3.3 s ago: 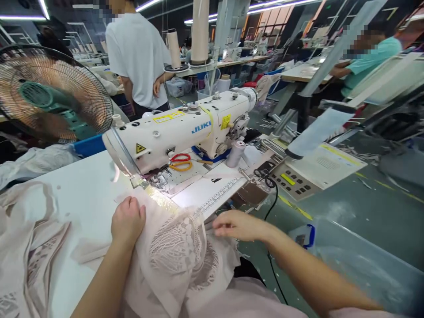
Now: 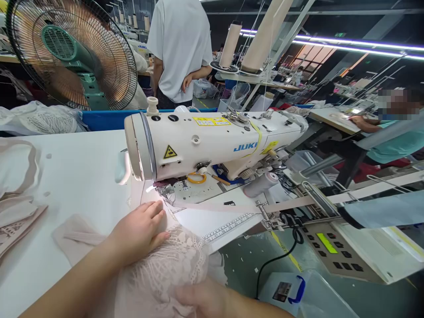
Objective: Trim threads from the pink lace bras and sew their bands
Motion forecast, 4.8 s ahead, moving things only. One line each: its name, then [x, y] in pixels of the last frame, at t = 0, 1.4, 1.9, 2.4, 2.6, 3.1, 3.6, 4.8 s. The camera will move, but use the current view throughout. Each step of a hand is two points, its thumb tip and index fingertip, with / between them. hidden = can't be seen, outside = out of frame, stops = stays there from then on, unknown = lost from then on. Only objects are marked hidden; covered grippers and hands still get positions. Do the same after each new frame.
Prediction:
pink lace bra: [156, 265] [132, 257] [143, 282] [146, 270] [143, 271] [151, 265] [152, 264] [151, 258]
left hand: [167, 233]/[165, 216] [88, 301]/[108, 253] unknown
right hand: [179, 298]/[150, 290] [156, 245]/[136, 268] [187, 274]/[188, 258] [178, 257]/[167, 248] [177, 259]/[166, 248] [177, 262]/[166, 249] [180, 256]/[164, 244] [173, 252]/[163, 236]

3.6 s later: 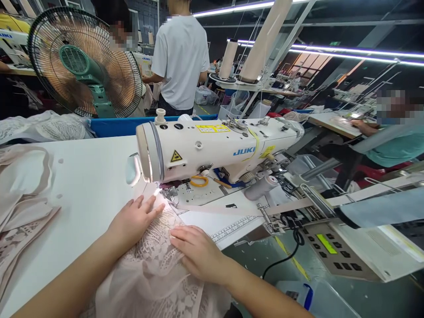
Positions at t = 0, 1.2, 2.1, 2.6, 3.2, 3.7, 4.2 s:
pink lace bra: [158, 263] [157, 257] [156, 253] [152, 251] [152, 252] [151, 252] [149, 245]
left hand: [142, 214]/[161, 206] [157, 215]/[163, 205] [153, 206]/[158, 198] [153, 201]/[157, 195] [157, 217]/[161, 206] [152, 230]/[164, 219] [155, 226]/[168, 221]
right hand: [184, 256]/[169, 244] [178, 252]/[168, 236] [175, 251]/[167, 224] [171, 248]/[162, 222] [162, 242]/[155, 222] [175, 234]/[170, 226] [172, 231]/[174, 221]

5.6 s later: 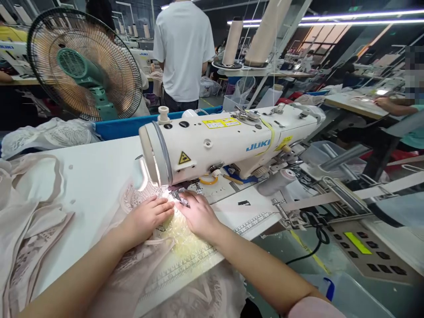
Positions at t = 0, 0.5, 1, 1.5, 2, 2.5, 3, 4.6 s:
pink lace bra: [147, 254] [148, 258] [143, 247] [143, 239] [136, 232] [135, 231] [130, 228] [128, 220]
left hand: [160, 217]/[175, 212] [159, 221]/[172, 213] [166, 223]/[176, 212] [164, 222]/[175, 213] [163, 214]/[174, 207] [162, 209]/[172, 203] [160, 205]/[170, 200] [154, 199]/[162, 193]
right hand: [185, 211]/[175, 203] [187, 212]/[175, 206] [189, 214]/[176, 208] [187, 217]/[175, 209] [188, 210]/[176, 205] [190, 209]/[178, 206] [192, 208]/[180, 206] [197, 178]/[198, 174]

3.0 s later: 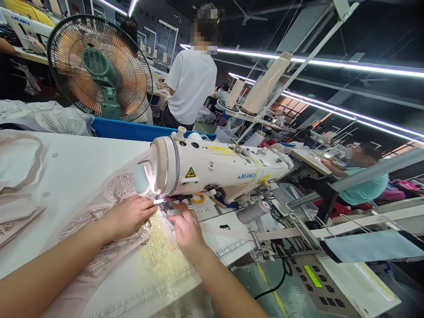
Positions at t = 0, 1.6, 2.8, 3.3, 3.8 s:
pink lace bra: [109, 234] [106, 225] [106, 225] [105, 227] [100, 226]
left hand: [147, 214]/[158, 210] [141, 207]/[150, 202] [140, 202]/[147, 197] [139, 201]/[148, 194] [134, 195]/[139, 195]
right hand: [178, 222]/[167, 219] [187, 194]/[188, 190] unknown

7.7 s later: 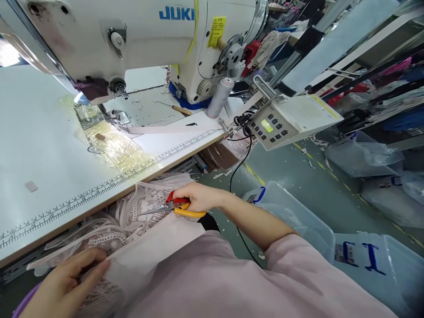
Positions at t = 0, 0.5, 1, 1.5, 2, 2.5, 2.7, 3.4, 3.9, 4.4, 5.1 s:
pink lace bra: [132, 243] [141, 235] [147, 235] [151, 237] [153, 231] [155, 234] [151, 235] [155, 234] [154, 235] [154, 237] [147, 237]
red and yellow handled scissors: [174, 207] [171, 201] [161, 197] [170, 213] [172, 211] [184, 207] [199, 211] [191, 226] [188, 225] [195, 213] [179, 210]
right hand: [176, 216]/[182, 209] [173, 208]/[183, 203] [172, 207]/[181, 198] [173, 235]/[174, 212] [171, 228]/[177, 212] [181, 233]/[189, 208] [196, 240]/[202, 211] [189, 248]/[199, 235] [181, 256]/[194, 235] [189, 233]/[204, 212] [177, 236]/[188, 216]

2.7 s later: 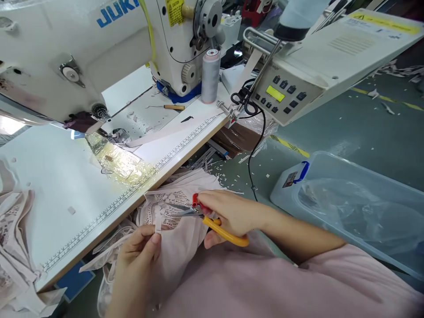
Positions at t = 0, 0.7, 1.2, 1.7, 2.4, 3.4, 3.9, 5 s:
red and yellow handled scissors: [202, 216] [198, 231] [196, 229] [193, 223] [182, 219] [181, 218] [193, 234] [196, 232]
left hand: [156, 234]/[156, 231] [164, 228]/[163, 231] [164, 226]/[162, 235] [163, 238]/[164, 239] [156, 241]/[155, 236] [153, 243]/[155, 241] [153, 242]/[150, 239] [157, 239]/[157, 239]
right hand: [202, 248]/[207, 216] [198, 253]/[210, 238] [191, 262]/[207, 237] [181, 248]/[203, 220] [177, 248]/[188, 225] [183, 250]/[187, 223] [194, 265]/[204, 234] [200, 245]/[210, 237]

